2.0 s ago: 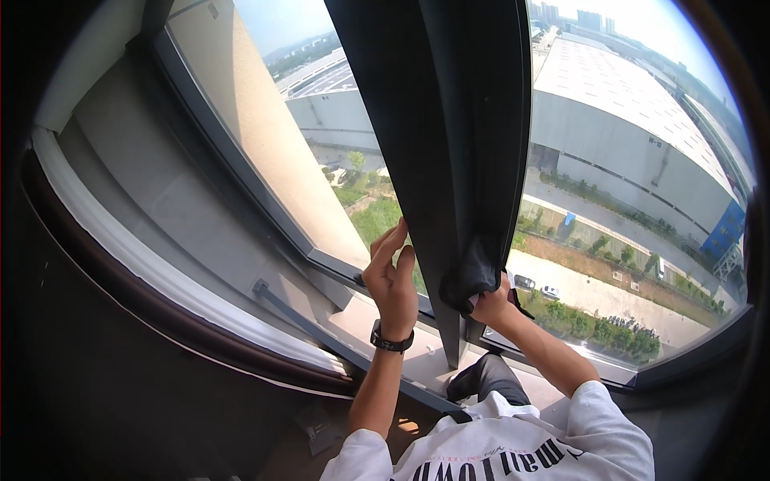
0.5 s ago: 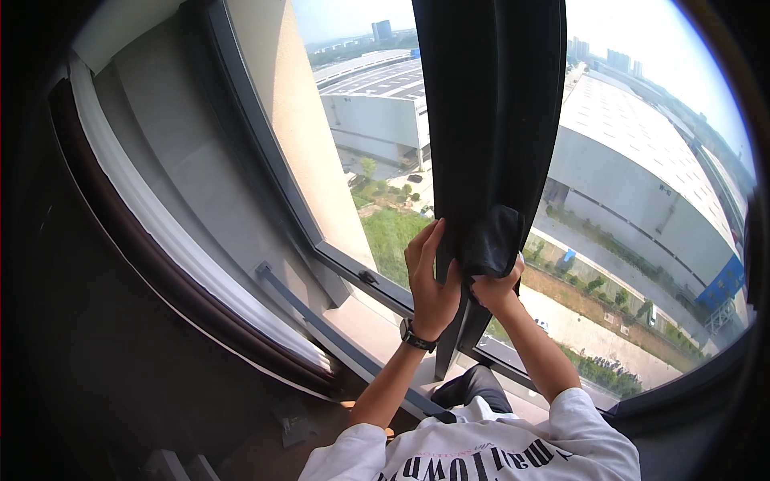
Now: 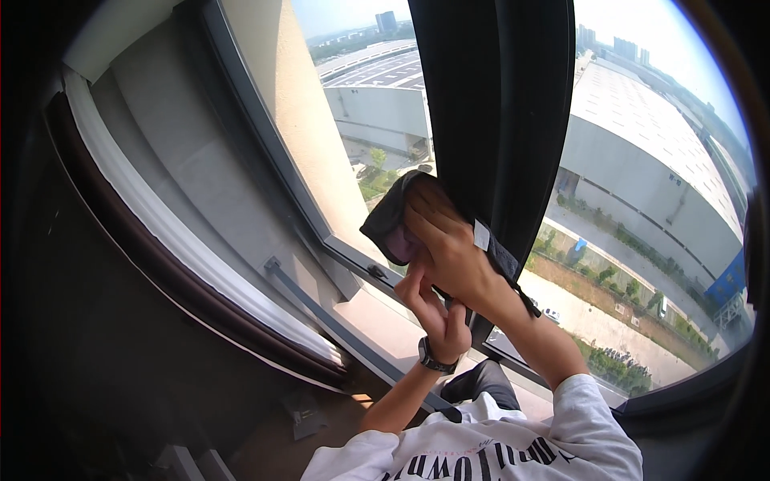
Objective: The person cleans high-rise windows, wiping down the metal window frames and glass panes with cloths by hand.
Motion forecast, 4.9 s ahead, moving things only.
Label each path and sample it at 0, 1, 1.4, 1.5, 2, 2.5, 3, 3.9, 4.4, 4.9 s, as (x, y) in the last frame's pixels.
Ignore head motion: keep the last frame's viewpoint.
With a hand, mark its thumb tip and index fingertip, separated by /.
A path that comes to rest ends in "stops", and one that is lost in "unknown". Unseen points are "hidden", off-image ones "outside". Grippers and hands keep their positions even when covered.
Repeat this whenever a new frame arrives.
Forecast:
dark gray and purple cleaning cloth: (403, 216) (665, 261) (709, 191) (679, 155) (691, 245) (733, 265) (625, 195) (581, 235) (596, 179) (674, 198)
left hand: (461, 298)/(422, 265) (545, 267)/(548, 230) (590, 278)/(607, 234) (587, 276)/(602, 236) (562, 278)/(575, 261) (487, 217)/(470, 186) (486, 217)/(482, 190) (502, 222)/(508, 204) (501, 224)/(507, 208) (493, 225)/(500, 219)
right hand: (419, 237)/(408, 215) (642, 254)/(650, 233) (672, 173)/(693, 151) (638, 152)/(659, 124) (676, 248)/(687, 235) unknown

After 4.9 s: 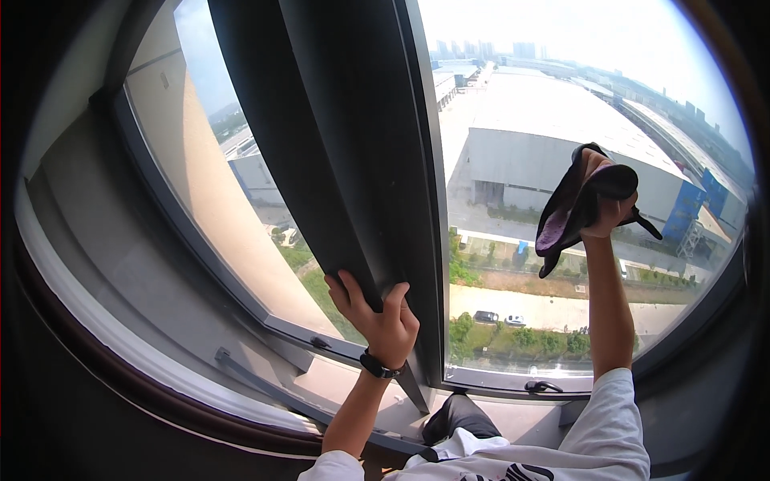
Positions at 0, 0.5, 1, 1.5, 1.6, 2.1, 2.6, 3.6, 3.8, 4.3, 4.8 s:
dark gray and purple cleaning cloth: (580, 204) (578, 271) (716, 251) (708, 271) (722, 258) (678, 315) (676, 315) (700, 275) (720, 256) (705, 274) (711, 285)
left hand: (397, 290)/(401, 282) (396, 284)/(399, 277) (380, 290)/(379, 274) (408, 290)/(396, 278) (406, 290)/(394, 279) (379, 287)/(377, 278) (384, 286)/(346, 284) (390, 284)/(350, 306) (383, 289)/(350, 310) (380, 285)/(348, 306) (380, 282)/(344, 297)
right hand: (596, 195)/(585, 189) (576, 263)/(588, 247) (704, 240)/(724, 236) (700, 260)/(718, 256) (710, 249)/(729, 245) (676, 304)/(689, 297) (685, 297)/(691, 297) (705, 262)/(704, 264) (722, 247)/(723, 247) (702, 264)/(710, 276) (725, 238)/(724, 242)

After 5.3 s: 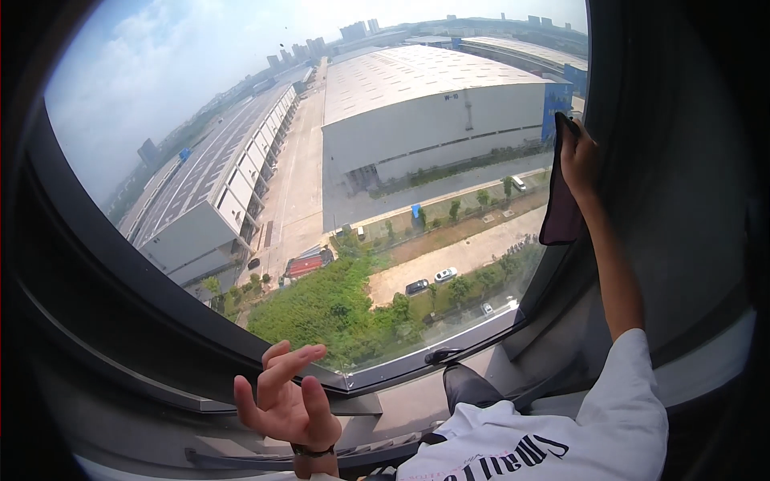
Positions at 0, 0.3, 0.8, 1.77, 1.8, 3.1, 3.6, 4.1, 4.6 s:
dark gray and purple cleaning cloth: (562, 192) (568, 186) (574, 189) (560, 205) (539, 201) (543, 243) (554, 202) (556, 217) (534, 252)
left hand: (305, 382)/(229, 377) (443, 417)/outside outside unknown
right hand: (570, 124)/(570, 127) (567, 111)/(565, 109) (578, 111)/(579, 105) (560, 134)/(560, 143) (558, 134)/(558, 145) (543, 180)/(544, 185) (566, 141)/(563, 149) (568, 148)/(564, 157) (543, 198)/(541, 206)

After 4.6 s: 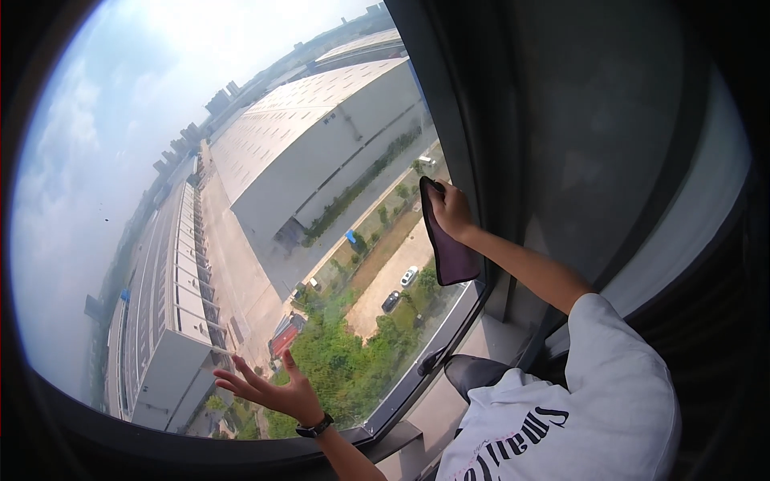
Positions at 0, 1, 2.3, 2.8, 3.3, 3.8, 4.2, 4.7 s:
dark gray and purple cleaning cloth: (448, 240) (399, 95) (430, 150) (432, 169) (431, 160) (439, 188) (446, 203) (409, 143)
right hand: (427, 189)/(432, 196) (385, 133)/(399, 83) (406, 182)/(421, 133) (406, 199)/(418, 153) (407, 195)/(415, 148) (418, 215)/(425, 173) (436, 216)/(441, 193) (382, 191)/(401, 138)

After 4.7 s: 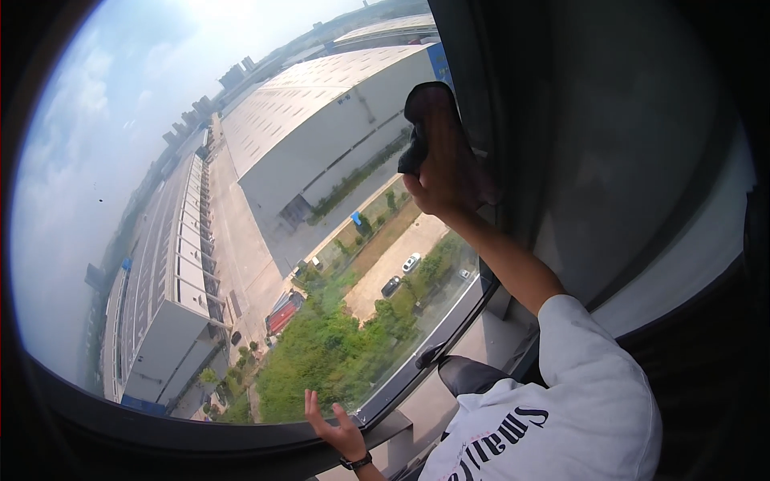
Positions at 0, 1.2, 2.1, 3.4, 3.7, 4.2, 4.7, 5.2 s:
dark gray and purple cleaning cloth: (433, 132) (429, 227) (364, 331) (396, 391) (397, 390) (403, 322) (393, 301) (394, 294)
left hand: (334, 406)/(315, 393) (406, 399)/(391, 387) (408, 397)/(397, 385) (382, 409)/(379, 419) (419, 396)/(409, 399) (427, 392)/(409, 375) (425, 390)/(420, 382) (425, 453)/(415, 454)
right hand: (401, 180)/(425, 126) (419, 232)/(427, 225) (360, 342)/(367, 334) (415, 356)/(419, 350) (421, 402)/(416, 398) (395, 320)/(381, 312) (378, 272)/(373, 281) (396, 258)/(383, 268)

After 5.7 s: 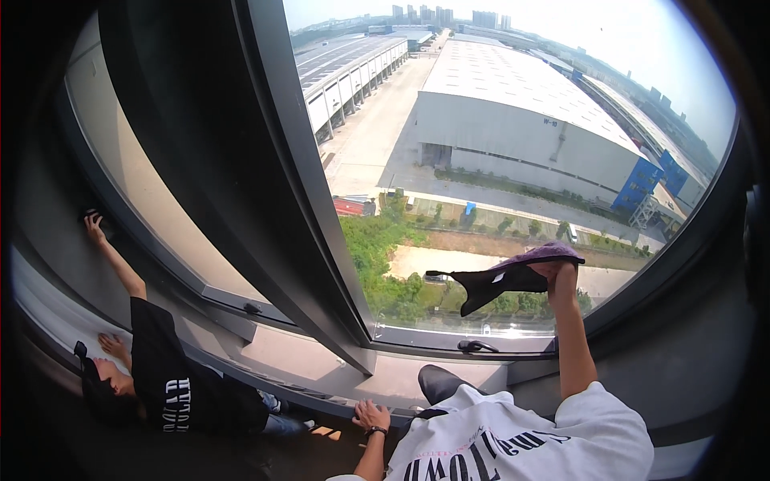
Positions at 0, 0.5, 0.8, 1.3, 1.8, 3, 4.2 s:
dark gray and purple cleaning cloth: (517, 274) (481, 267) (507, 280) (455, 266) (602, 267) (536, 235) (396, 257)
left hand: (382, 406)/(372, 401) (383, 407)/(372, 404) (388, 408)/(378, 404) (416, 364)/(413, 356) (491, 303)/(498, 268) (474, 296)/(474, 271) (402, 324)/(396, 310)
right hand: (554, 257)/(539, 251) (478, 264)/(474, 254) (540, 262)/(534, 253) (477, 261)/(467, 250) (561, 265)/(574, 258) (523, 248)/(518, 238) (406, 282)/(418, 286)

